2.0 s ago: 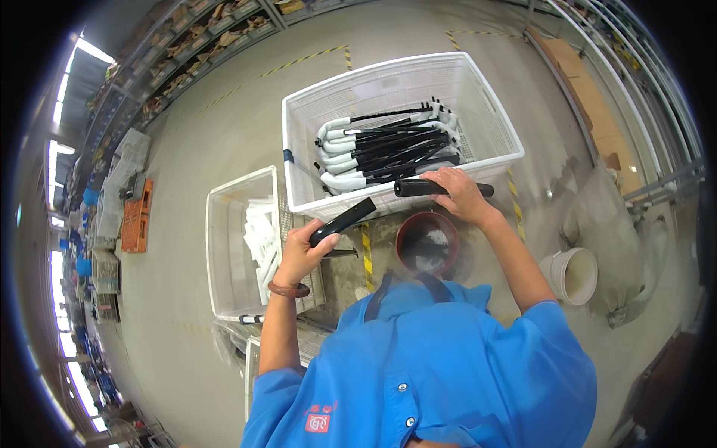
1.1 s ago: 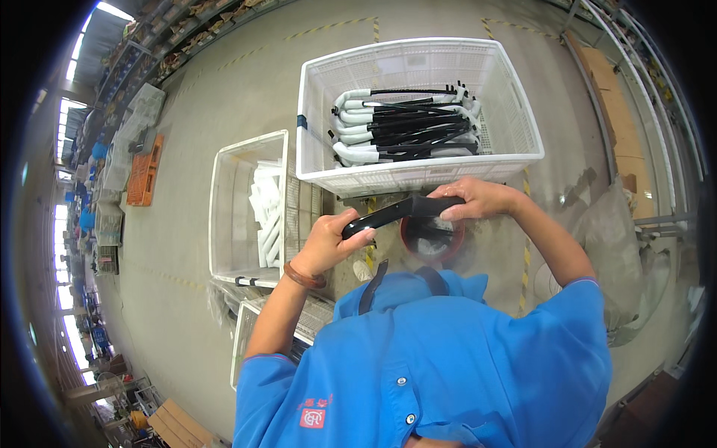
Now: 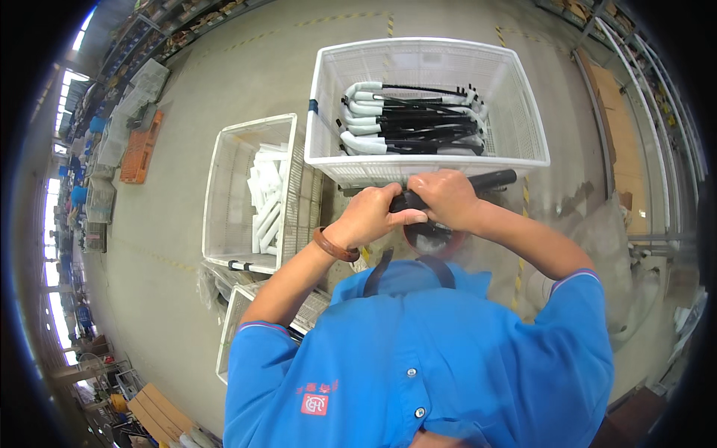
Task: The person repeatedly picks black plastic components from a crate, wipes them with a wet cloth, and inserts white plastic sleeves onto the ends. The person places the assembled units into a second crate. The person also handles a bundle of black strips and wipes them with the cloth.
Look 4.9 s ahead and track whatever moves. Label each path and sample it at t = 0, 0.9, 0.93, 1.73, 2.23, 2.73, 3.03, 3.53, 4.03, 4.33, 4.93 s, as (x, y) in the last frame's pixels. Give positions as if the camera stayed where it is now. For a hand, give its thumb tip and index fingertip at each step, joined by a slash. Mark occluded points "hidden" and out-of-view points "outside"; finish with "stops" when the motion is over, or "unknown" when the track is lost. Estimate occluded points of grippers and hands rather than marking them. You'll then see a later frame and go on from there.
curved black bar: (394, 205) (360, 255) (359, 255) (241, 254) (268, 292) (258, 272) (227, 252) (219, 250) (219, 269) (199, 260) (220, 231)
black foam grip tube: (462, 187) (374, 208) (372, 215) (228, 220) (259, 282) (254, 266) (219, 238) (205, 222) (199, 240) (177, 225) (216, 224)
white foam sleeve: hidden hidden hidden (233, 164) (301, 158) (311, 178) (256, 147) (264, 147) (206, 180) (219, 142) (220, 162)
left hand: (420, 222)/(398, 203) (383, 255)/(380, 261) (379, 251)/(377, 261) (247, 247)/(248, 253) (265, 291)/(278, 291) (255, 268)/(269, 271) (225, 250)/(237, 250) (218, 248)/(228, 250) (221, 266)/(229, 268) (207, 253)/(211, 256) (232, 223)/(232, 229)
right hand: (423, 204)/(421, 192) (398, 206)/(383, 195) (396, 218)/(378, 208) (232, 234)/(232, 233) (306, 158)/(305, 156) (315, 163)/(316, 161) (257, 161)/(258, 164) (246, 146)/(244, 156) (184, 213)/(193, 222) (208, 130)/(182, 116) (197, 160)/(185, 160)

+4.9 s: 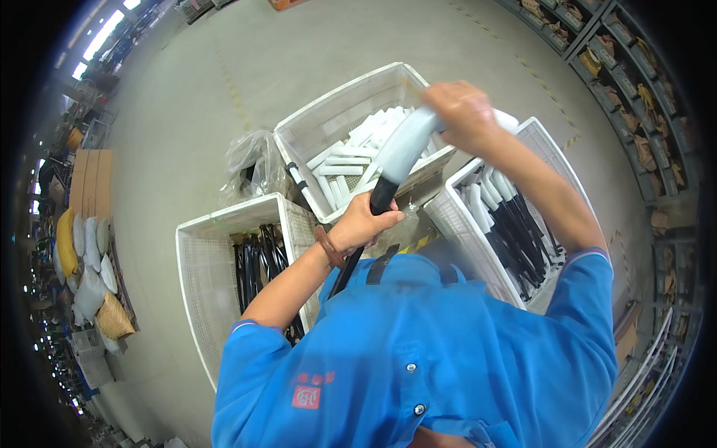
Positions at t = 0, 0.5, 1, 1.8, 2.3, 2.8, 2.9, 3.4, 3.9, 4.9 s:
curved black bar: (380, 202) (353, 214) (366, 152) (507, 227) (506, 197) (502, 187) (500, 186) (519, 123) (550, 118) (517, 104)
white foam sleeve: (423, 123) (388, 153) (407, 84) (489, 182) (450, 157) (440, 144) (440, 140) (458, 54) (461, 64) (447, 26)
left hand: (404, 216)/(392, 214) (383, 217)/(373, 215) (385, 137)/(381, 149) (417, 187)/(409, 184) (470, 123)/(461, 96) (451, 75)/(450, 80) (445, 71)/(446, 75) (508, 73)/(494, 57) (516, 83)/(501, 26) (508, 14)/(491, 6)
right hand: (436, 117)/(431, 104) (423, 121)/(408, 106) (403, 194)/(409, 154) (523, 264)/(525, 266) (525, 243)/(529, 241) (526, 232)/(528, 229) (522, 235)/(525, 229) (593, 101)/(599, 78) (591, 35)/(574, 27) (518, 160)/(513, 140)

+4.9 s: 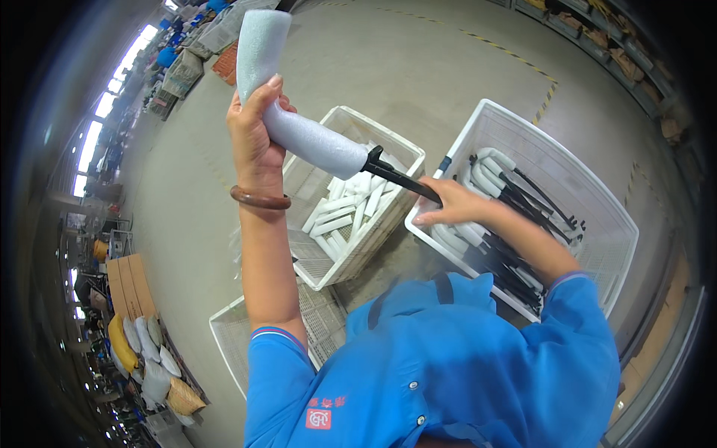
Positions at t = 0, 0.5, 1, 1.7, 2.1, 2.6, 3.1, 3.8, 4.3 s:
curved black bar: (369, 164) (458, 217) (484, 241) (483, 242) hidden hidden hidden hidden hidden
white foam sleeve: (274, 118) (422, 160) (453, 190) (460, 220) hidden hidden hidden hidden hidden
left hand: (279, 86)/(272, 81) (425, 138)/(420, 137) (440, 154)/(424, 149) (329, 336)/(329, 335) (343, 357)/(344, 355) (346, 388)/(350, 389) (328, 377)/(324, 382) (296, 367)/(302, 376) (305, 368)/(314, 373)
right hand: (416, 211)/(411, 183) (469, 266)/(473, 268) (499, 272)/(505, 272) (478, 250)/(481, 245) (427, 263)/(426, 262) (298, 355)/(299, 354) (327, 354)/(330, 350) (312, 360)/(319, 361) (306, 359)/(310, 359)

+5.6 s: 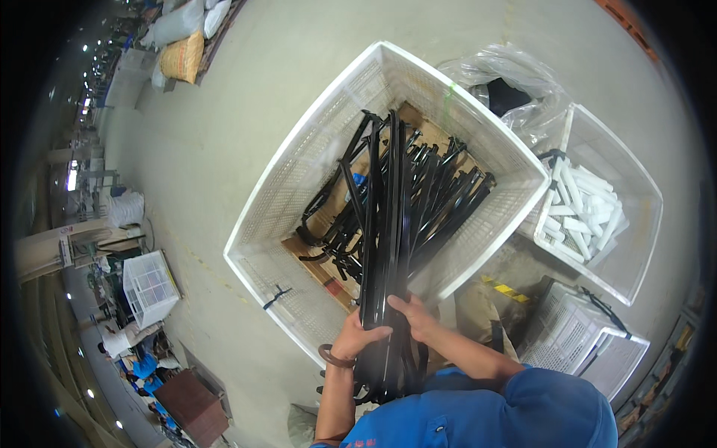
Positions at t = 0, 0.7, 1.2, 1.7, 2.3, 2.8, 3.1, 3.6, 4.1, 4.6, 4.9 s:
bundle of curved black bars: (384, 263) (562, 298) (601, 234) (559, 212) (560, 218) (554, 230) stops
curved black bar: hidden hidden hidden hidden (573, 245) (626, 368) outside (542, 355) (532, 325) (536, 349) (537, 375)
black foam grip tube: hidden hidden hidden hidden hidden hidden hidden (516, 403) (471, 340) (471, 371) (482, 413)
left hand: (390, 330)/(385, 305) (509, 375)/(519, 336) (592, 254)/(586, 250) (549, 247)/(538, 226) (528, 258)/(525, 237) (529, 269)/(528, 246) (577, 408)/(608, 395) (539, 364)/(544, 354) (575, 334)/(568, 329) (546, 347)/(551, 340) (532, 382)/(536, 375)
right hand: (389, 296)/(384, 289) (538, 344)/(534, 305) (595, 241)/(584, 239) (551, 234)/(550, 230) (566, 273)/(573, 266) (607, 402)/(617, 393) outside (506, 412)/(511, 412) (466, 344)/(472, 338) (473, 369)/(481, 364) (479, 415)/(483, 410)

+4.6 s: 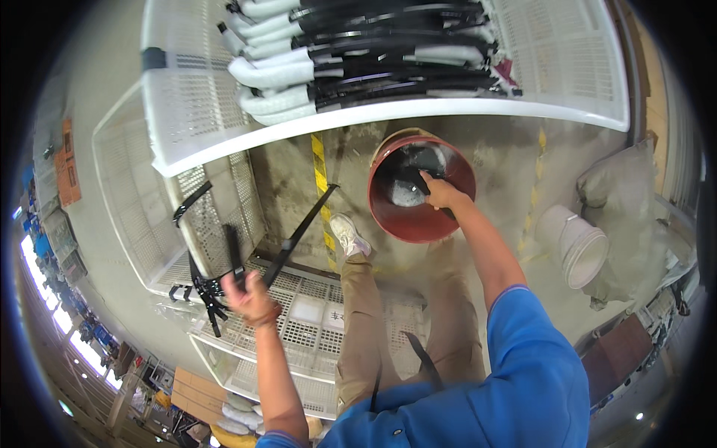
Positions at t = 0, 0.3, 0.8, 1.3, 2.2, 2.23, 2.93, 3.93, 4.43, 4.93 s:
curved black bar: (272, 272) (293, 254) outside outside outside outside outside (204, 397) (273, 390) (200, 367)
black foam grip tube: (437, 194) (471, 229) (577, 371) (596, 409) outside outside hidden (175, 365) (253, 355) (188, 334)
white foam sleeve: hidden hidden hidden hidden hidden hidden hidden hidden (185, 136) (169, 175)
left hand: (253, 272)/(241, 270) (315, 244)/(296, 250) outside outside outside outside outside (198, 384)/(205, 390) (263, 395)/(282, 387) (190, 368)/(210, 364)
right hand: (429, 200)/(424, 175) (468, 250)/(467, 222) (540, 383)/(585, 382) (554, 431)/(588, 442) outside outside unknown

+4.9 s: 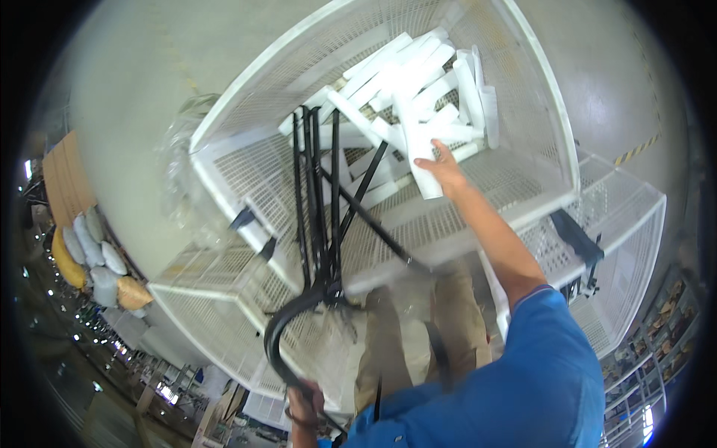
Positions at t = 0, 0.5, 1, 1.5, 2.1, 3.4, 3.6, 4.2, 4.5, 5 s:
curved black bar: (300, 390) (293, 424) (292, 436) outside outside hidden hidden hidden hidden hidden
black foam grip tube: (274, 330) (273, 362) (265, 432) outside hidden hidden hidden hidden hidden hidden
white foam sleeve: (418, 146) (516, 271) outside outside outside (524, 266) stops
curved black bar: (372, 223) (372, 223) (372, 223) (372, 223) (372, 223) (372, 223) (388, 225) outside outside (410, 323)
left hand: (288, 390)/(314, 390) (286, 438)/(311, 414) (287, 444)/(298, 427) outside outside (357, 350)/(356, 343) (381, 363)/(380, 357) outside outside (433, 361)/(432, 354)
right hand: (420, 159)/(430, 143) (524, 285)/(511, 253) outside outside outside (515, 315)/(520, 308) (425, 269)/(436, 253) outside outside (453, 355)/(455, 351)

